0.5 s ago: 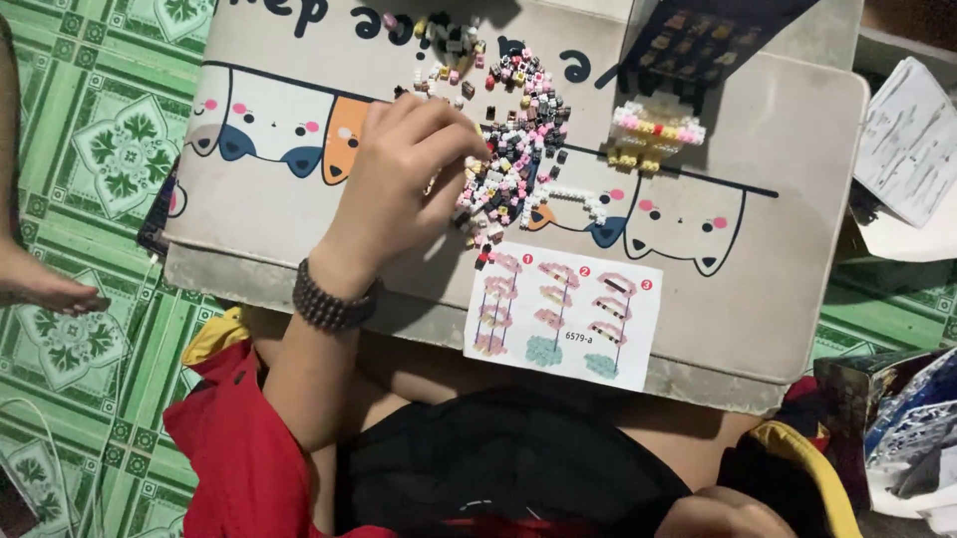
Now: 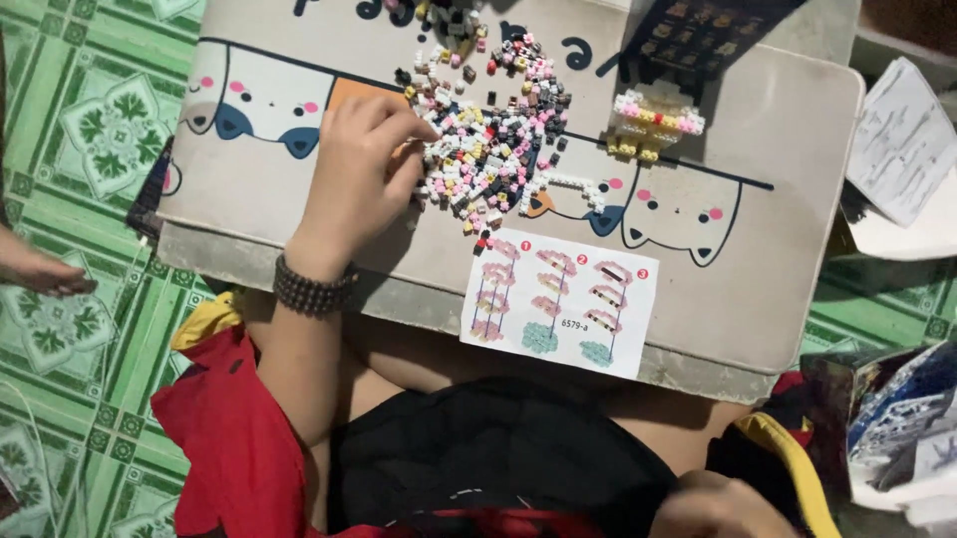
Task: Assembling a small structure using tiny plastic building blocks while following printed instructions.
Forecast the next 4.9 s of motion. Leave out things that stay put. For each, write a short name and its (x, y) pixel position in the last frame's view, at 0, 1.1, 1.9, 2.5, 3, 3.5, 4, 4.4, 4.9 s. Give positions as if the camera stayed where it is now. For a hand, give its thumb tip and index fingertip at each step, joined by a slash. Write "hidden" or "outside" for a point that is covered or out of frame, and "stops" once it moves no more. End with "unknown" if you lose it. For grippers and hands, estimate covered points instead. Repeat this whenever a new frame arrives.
white arch-shaped block assembly: (570, 185) (594, 182) (601, 166) (601, 166) (601, 166) (601, 166) (575, 185) (577, 199) (594, 173)
left hand: (425, 149)/(429, 147) (490, 147)/(487, 151) (567, 233)/(558, 220) (576, 234)/(566, 224) (573, 235)/(561, 225) (570, 236)/(555, 231) (533, 178)/(554, 181) (531, 206)/(571, 173) (554, 201)/(577, 160)
right hand: (687, 530)/outside (617, 208)/(621, 173) (602, 249)/(595, 230) (584, 248)/(590, 232) (586, 247)/(595, 238) (587, 248)/(596, 238) (601, 262)/(594, 245) (593, 266)/(593, 209) (624, 215)/(620, 156)

